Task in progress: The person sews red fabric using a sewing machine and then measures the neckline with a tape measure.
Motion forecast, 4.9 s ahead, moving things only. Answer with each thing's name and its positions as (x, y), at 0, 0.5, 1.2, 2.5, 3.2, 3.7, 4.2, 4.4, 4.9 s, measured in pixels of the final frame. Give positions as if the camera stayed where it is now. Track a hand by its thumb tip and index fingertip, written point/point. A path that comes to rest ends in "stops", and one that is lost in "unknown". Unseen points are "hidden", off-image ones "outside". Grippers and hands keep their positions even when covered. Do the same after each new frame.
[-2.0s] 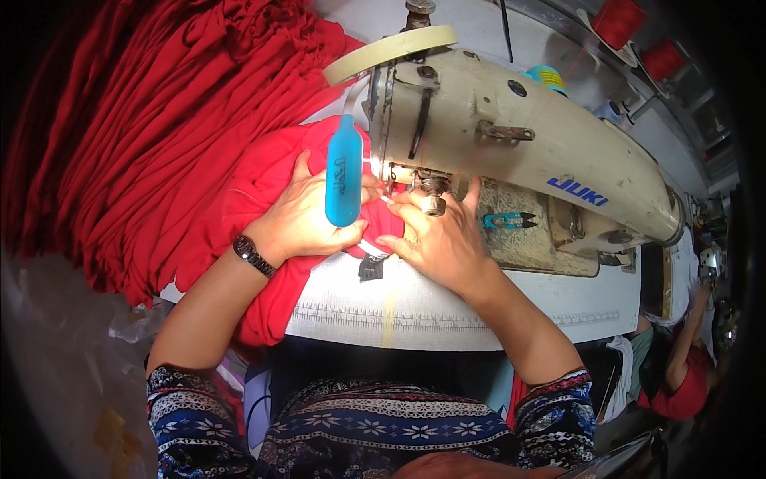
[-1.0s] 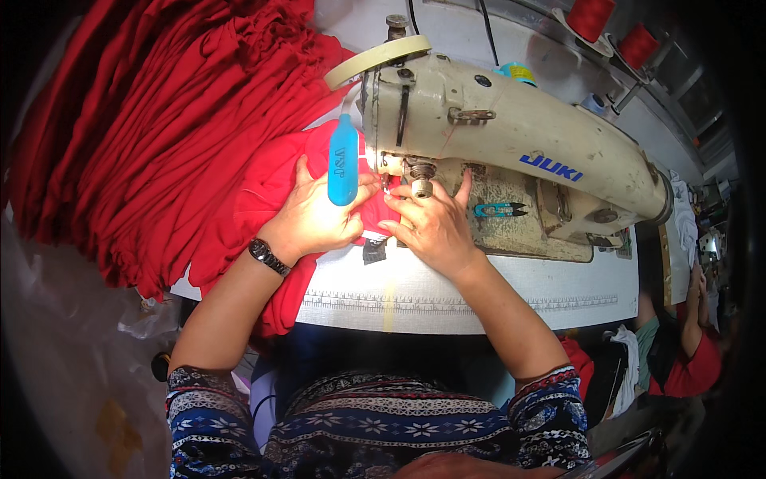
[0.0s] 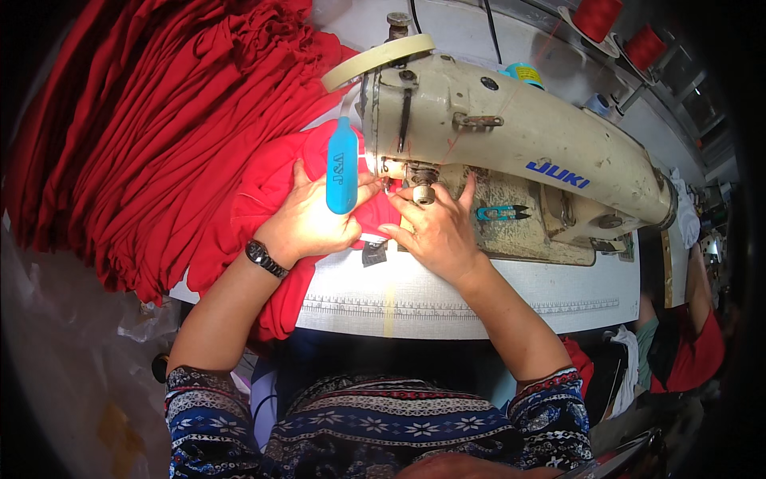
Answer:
left hand: (348, 219)/(374, 182) (345, 217)/(371, 182) (344, 218)/(371, 192) (348, 212)/(370, 185) (344, 209)/(370, 182) (346, 209)/(371, 180) (396, 208)/(378, 158) (402, 209)/(386, 160) (373, 199)/(353, 146)
right hand: (384, 230)/(394, 199) (383, 231)/(393, 201) (387, 233)/(387, 223) (387, 220)/(387, 209) (571, 230)/(577, 206) (672, 188)/(665, 182) (663, 167)/(654, 170) (671, 187)/(661, 178) (650, 153)/(648, 168)

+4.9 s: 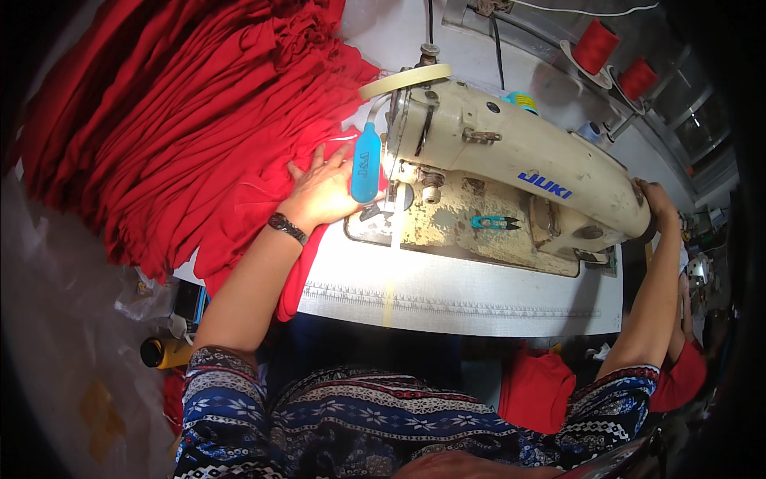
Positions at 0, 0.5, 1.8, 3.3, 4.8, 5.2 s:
red shirt with white neck tape: (275, 200) (267, 211) (282, 206) (266, 231) (266, 227) (256, 229)
turquoise thread snips: (494, 223) (494, 223) (494, 223) hidden (283, 228) (291, 220)
left hand: (379, 202)/(364, 153) (361, 200)/(344, 160) (362, 216)/(344, 181) (323, 254)/(328, 237) (299, 232)/(291, 228) (297, 222)/(287, 211)
right hand: (636, 176)/(635, 190) (631, 171)/(635, 187) (631, 167)/(638, 180) (354, 263)/(371, 226) (359, 234)/(361, 217) (341, 217)/(344, 208)

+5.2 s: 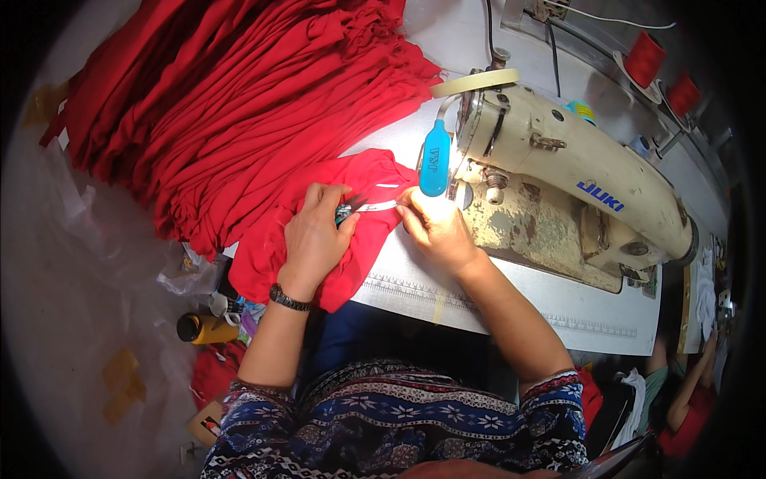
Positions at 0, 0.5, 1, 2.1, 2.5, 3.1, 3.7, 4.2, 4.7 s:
red shirt with white neck tape: (314, 216) (317, 209) (319, 213) (407, 270) stops
turquoise thread snips: (348, 210) (378, 212) (356, 225) (358, 183) (361, 192) (416, 272) (435, 301) stops
left hand: (355, 212)/(346, 200) (377, 224)/(372, 207) (369, 225)/(353, 209) (366, 198)/(376, 184) (361, 197)/(369, 177) (404, 278)/(427, 248) (429, 302)/(447, 272) stops
right hand: (400, 211)/(403, 202) (406, 203)/(402, 198) (420, 205)/(414, 192) (485, 230)/(482, 227) (488, 231)/(488, 221) (447, 272)/(469, 233) (523, 219)/(526, 215) (493, 222)/(499, 221) (462, 246)/(468, 241)

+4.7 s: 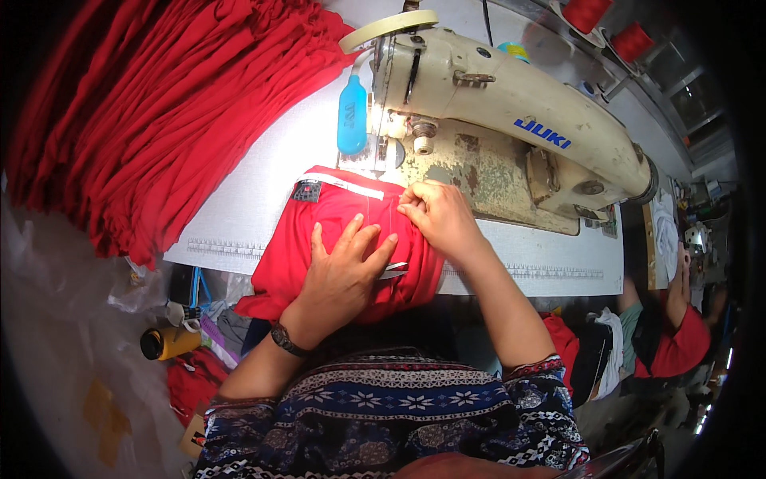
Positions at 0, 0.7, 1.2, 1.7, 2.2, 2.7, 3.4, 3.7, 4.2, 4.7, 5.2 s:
turquoise thread snips: (387, 271) (389, 272) (388, 273) (390, 274) (389, 271) (388, 271) (387, 271) (388, 272) (388, 272) (387, 260) (385, 247)
right hand: (403, 208)/(409, 202) (391, 202)/(396, 197) (438, 170)/(441, 160) (472, 158)/(475, 150) (465, 160)/(468, 153) (406, 201)/(407, 195) (422, 188)/(423, 176) (392, 205)/(394, 199) (452, 156)/(457, 155) (403, 201)/(400, 189) (412, 196)/(411, 189)

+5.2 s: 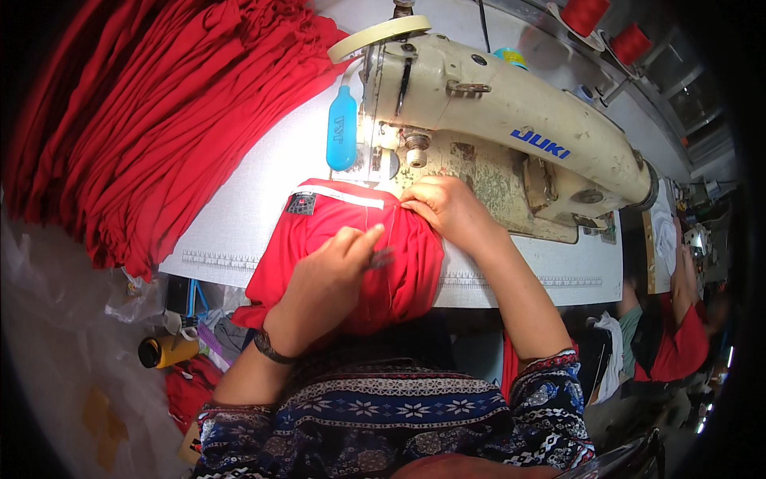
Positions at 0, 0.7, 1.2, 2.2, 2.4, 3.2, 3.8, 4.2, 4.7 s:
red shirt with white neck tape: (349, 254) (359, 266) (360, 266) (358, 267) (360, 267) (375, 250) (381, 252) (379, 259) (363, 285)
turquoise thread snips: (378, 259) (390, 199) (393, 193) (368, 207) (393, 198) (414, 180) (430, 167) (420, 173) (406, 182)
left hand: (363, 266)/(376, 234) (394, 209)/(393, 194) (395, 202)/(393, 189) (379, 210)/(378, 196) (394, 207)/(392, 193) (444, 191)/(439, 183) (423, 233)/(421, 231) (405, 260)/(403, 259) (369, 219)/(376, 197)
right hand: (406, 207)/(406, 199) (416, 195)/(411, 185) (415, 193)/(409, 184) (428, 193)/(433, 190) (426, 187)/(431, 181) (471, 222)/(472, 198) (476, 181)/(477, 183) (471, 203)/(466, 190) (428, 223)/(432, 220)

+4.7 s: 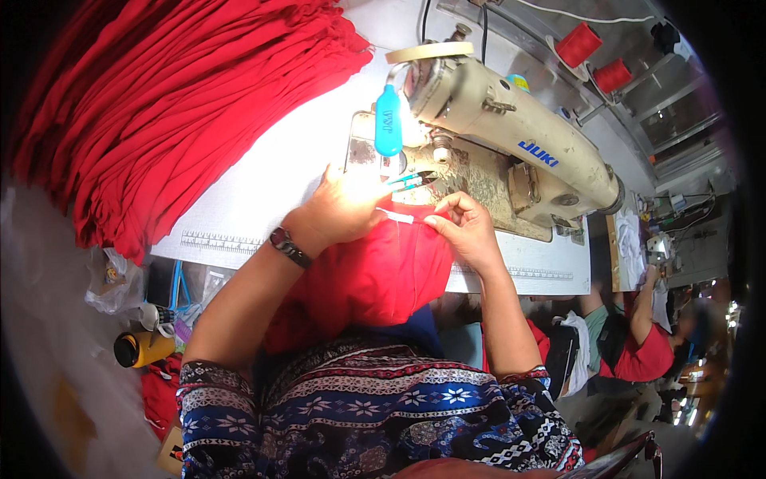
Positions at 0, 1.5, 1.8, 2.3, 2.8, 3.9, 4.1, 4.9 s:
red shirt with white neck tape: (369, 273) (374, 265) (386, 259) (376, 262) (353, 276) (341, 281) (341, 283) (342, 276)
left hand: (378, 211)/(387, 191) (247, 389)/(240, 389) (237, 376)/(245, 380) (300, 445)/(311, 448) (305, 471)/(318, 470) (266, 465)/(273, 465) (265, 476)/outside (250, 470)/(259, 476)
right hand: (430, 218)/(433, 216) (432, 201)/(428, 189) (440, 194)/(435, 180) (433, 201)/(431, 188) (415, 212)/(414, 201) (397, 222)/(393, 207) (396, 222)/(393, 208) (391, 227)/(387, 216)

